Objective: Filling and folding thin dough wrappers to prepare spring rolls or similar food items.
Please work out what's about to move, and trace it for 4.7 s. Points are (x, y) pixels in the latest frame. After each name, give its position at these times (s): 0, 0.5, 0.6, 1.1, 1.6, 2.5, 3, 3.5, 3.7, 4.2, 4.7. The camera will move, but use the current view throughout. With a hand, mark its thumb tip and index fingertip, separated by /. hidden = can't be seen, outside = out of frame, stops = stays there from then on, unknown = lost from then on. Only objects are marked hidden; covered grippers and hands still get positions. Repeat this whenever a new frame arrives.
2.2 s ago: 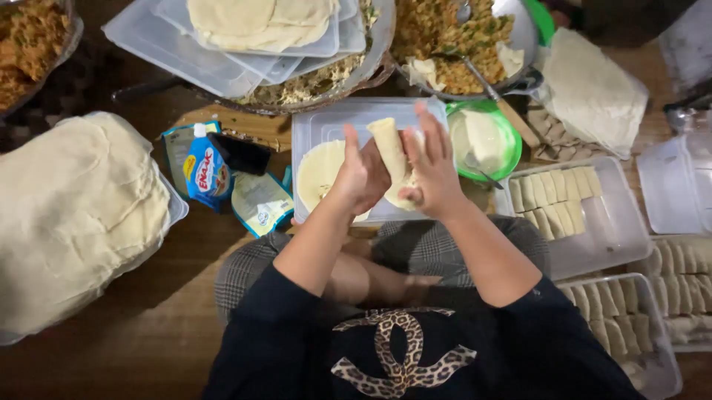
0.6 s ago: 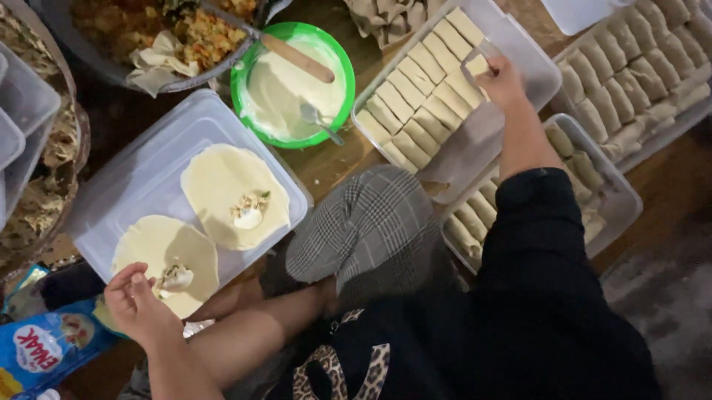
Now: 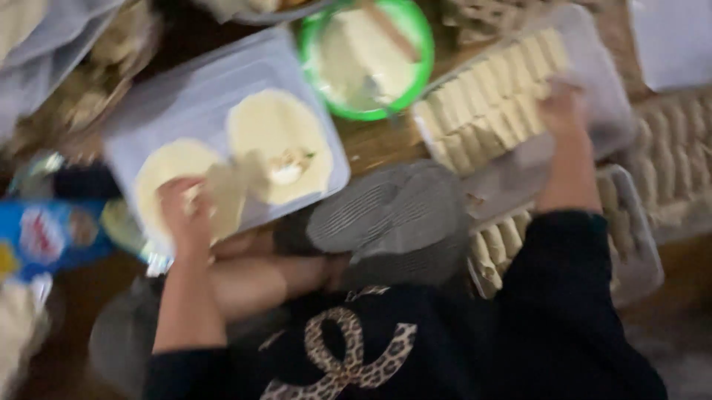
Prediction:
filled spring roll wrapper: (279, 147) (273, 150) (272, 150) (267, 138) (260, 139) (266, 141) (248, 150) (251, 146) (251, 141) (241, 126) (240, 122)
left hand: (204, 199)/(201, 184) (267, 218)/(258, 210) (264, 217)/(252, 211) (233, 182)/(224, 185) (228, 188)/(234, 189) (252, 202)/(250, 192) (264, 209)/(251, 186) (258, 190)/(253, 179) (255, 174)/(246, 163) (228, 148)/(222, 136) (230, 144)/(229, 140)
right hand: (544, 99)/(554, 83) (301, 213)/(298, 202) (302, 213)/(303, 204) (273, 158)/(284, 155) (267, 191)/(255, 178) (311, 170)/(307, 166) (266, 187)/(263, 186) (267, 188)/(258, 175) (265, 173)/(260, 160) (253, 134)/(251, 128) (257, 139)/(245, 123)

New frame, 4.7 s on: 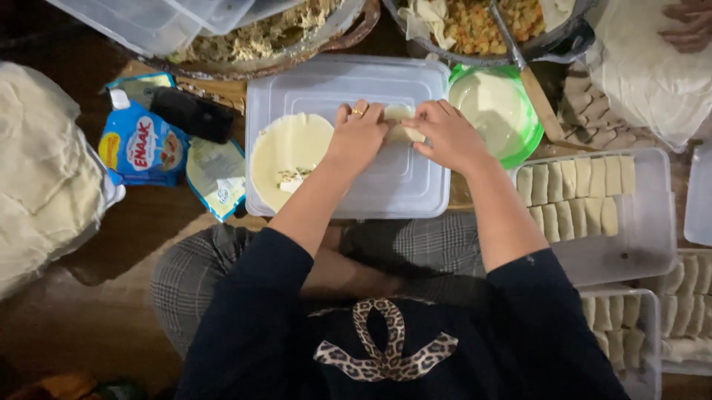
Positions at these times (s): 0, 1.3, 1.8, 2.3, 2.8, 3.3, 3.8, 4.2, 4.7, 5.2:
filled spring roll wrapper: (399, 123) (470, 181) (622, 237) (664, 222) (638, 215) (617, 219) stops
filled spring roll wrapper: (290, 161) (290, 161) (290, 161) (290, 161) (290, 161) (290, 161) (301, 171) (301, 161) (303, 150) (297, 156)
left hand: (385, 138)/(382, 134) (402, 155)/(482, 152) (530, 258)/(544, 217) (311, 219)/(315, 201) (288, 195)/(288, 186) (243, 188)/(259, 179) (271, 207)/(266, 203) (267, 212)/(274, 204) (272, 175)/(268, 174) (234, 204)/(240, 188)
right hand: (415, 144)/(411, 127) (459, 235)/(495, 158) (615, 243)/(635, 237) (658, 226)/(686, 237) (645, 218)/(648, 210) (616, 217)/(627, 210) (376, 218)/(373, 212) (300, 223)/(301, 219) (279, 194)/(277, 179) (264, 204)/(256, 195)

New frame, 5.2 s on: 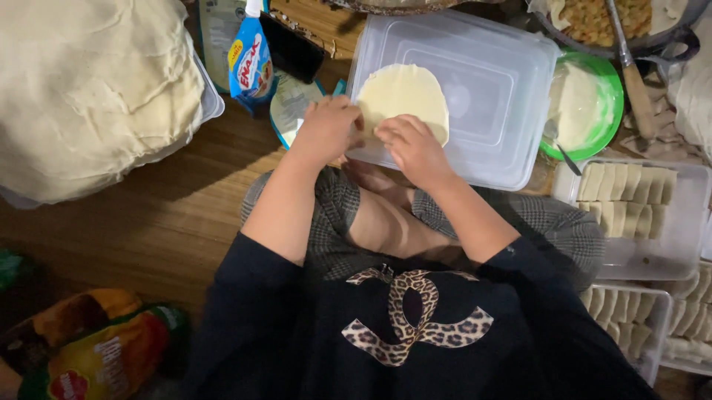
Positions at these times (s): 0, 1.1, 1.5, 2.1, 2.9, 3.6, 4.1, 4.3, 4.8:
filled spring roll wrapper: (402, 106) (410, 103) (409, 107) (412, 98) (414, 89) (424, 65) (430, 80) (425, 89) (506, 186)
left hand: (351, 139)/(358, 124) (393, 149)/(394, 130) (390, 154)/(393, 129) (401, 102)/(395, 93) (397, 101)/(401, 87) (405, 70)/(409, 49) (384, 40)/(455, 54) (374, 57)/(456, 61) (536, 162)/(561, 214)
right hand: (386, 143)/(380, 133) (413, 142)/(413, 142) (406, 149)/(411, 132) (427, 116)/(427, 109) (427, 111)/(424, 90) (441, 76)/(442, 51) (438, 132)/(468, 44) (417, 145)/(456, 68) (579, 232)/(561, 187)

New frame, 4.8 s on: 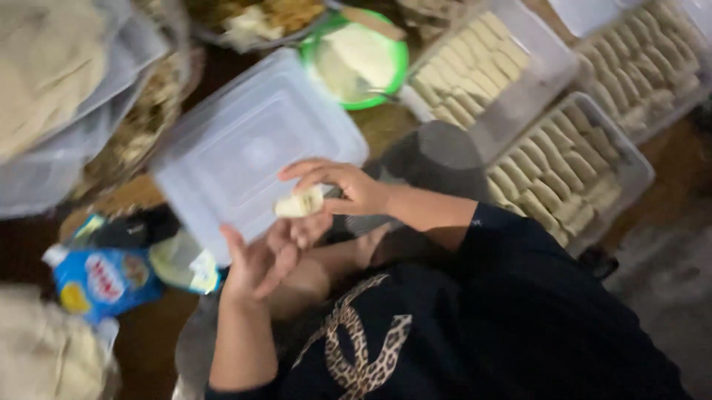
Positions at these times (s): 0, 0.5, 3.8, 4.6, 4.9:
filled spring roll wrapper: (299, 203) (535, 16) hidden (507, 68) (507, 68)
round thin dough wrapper: hidden hidden outside (240, 242) (311, 199)
left hand: (219, 223)/(315, 207) (251, 192)/(279, 174) outside (198, 277)/(202, 271) (252, 198)/(259, 208)
right hand: (323, 214)/(293, 193) (531, 30)/(535, 29) (420, 91)/(421, 78) (241, 246)/(248, 246) (301, 179)/(308, 174)

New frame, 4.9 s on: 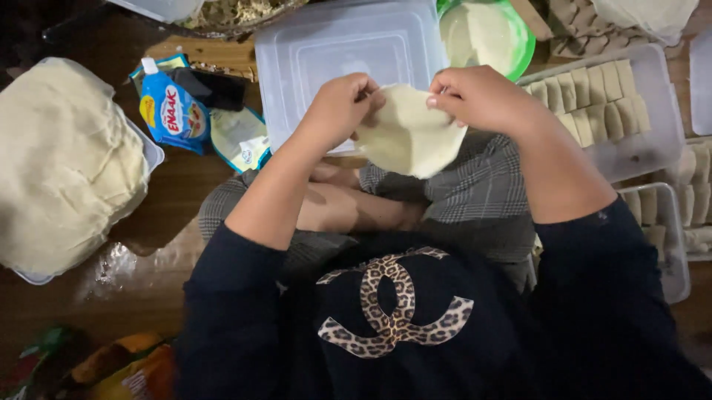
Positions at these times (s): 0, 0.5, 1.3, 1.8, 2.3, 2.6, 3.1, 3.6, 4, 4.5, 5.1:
round thin dough wrapper: (409, 131) (398, 64) (402, 83) stops
round thin dough wrapper: hidden hidden hidden (62, 115) (45, 109) (24, 104) (72, 197) (337, 185) (339, 190) (279, 110) (279, 125)
left hand: (381, 95)/(379, 107) (397, 105)/(399, 105) outside (28, 74)/(16, 88) (1, 79)/outside outside (15, 143)/(25, 158) (286, 174)/(266, 137) (303, 187)/(302, 183) (235, 102)/(241, 109) (271, 182)/(270, 180)
right hand: (430, 102)/(433, 103) (443, 71)/(445, 81) (468, 97)/(466, 98) (462, 105)/(463, 102) (461, 103)/(463, 96) (473, 107)/(476, 101) (292, 139)/(283, 98) (304, 178)/(327, 179) (350, 189)/(354, 186) (296, 94)/(299, 98) (333, 175)/(327, 159)

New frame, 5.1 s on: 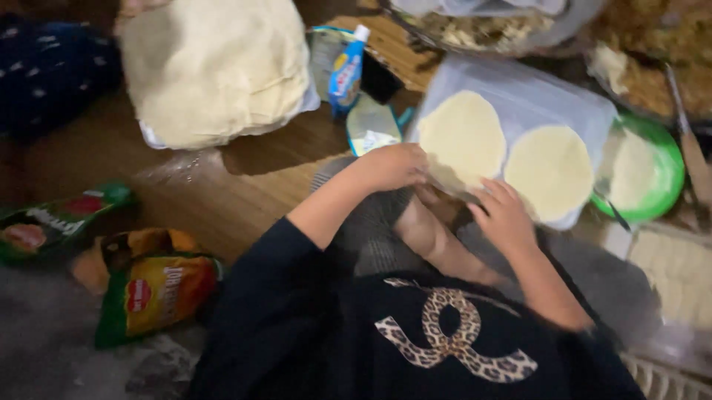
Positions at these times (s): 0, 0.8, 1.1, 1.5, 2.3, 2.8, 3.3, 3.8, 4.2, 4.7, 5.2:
round thin dough wrapper: (462, 139) (440, 126) stops
round thin dough wrapper: hidden hidden hidden hidden (222, 41) (220, 30) (246, 39) (285, 1) (524, 126) (597, 93) (540, 106)
left hand: (420, 181)/(416, 178) (240, 15)/(224, 24) (215, 14)/(216, 7) (212, 14)/(221, 9) (218, 28)/(207, 9) (214, 29)/(201, 16) (227, 41)/(223, 29) (253, 5)/outside (505, 85)/(495, 95) (572, 90)/(567, 85) (501, 155)/(504, 139)
right hand: (473, 206)/(475, 189) (509, 204)/(510, 198) (474, 139)/(473, 136) outside (224, 25)/(200, 12) (219, 3)/(217, 2) (248, 24)/(246, 20) outside (554, 93)/(556, 113) (624, 100)/(616, 99) (541, 159)/(544, 149)

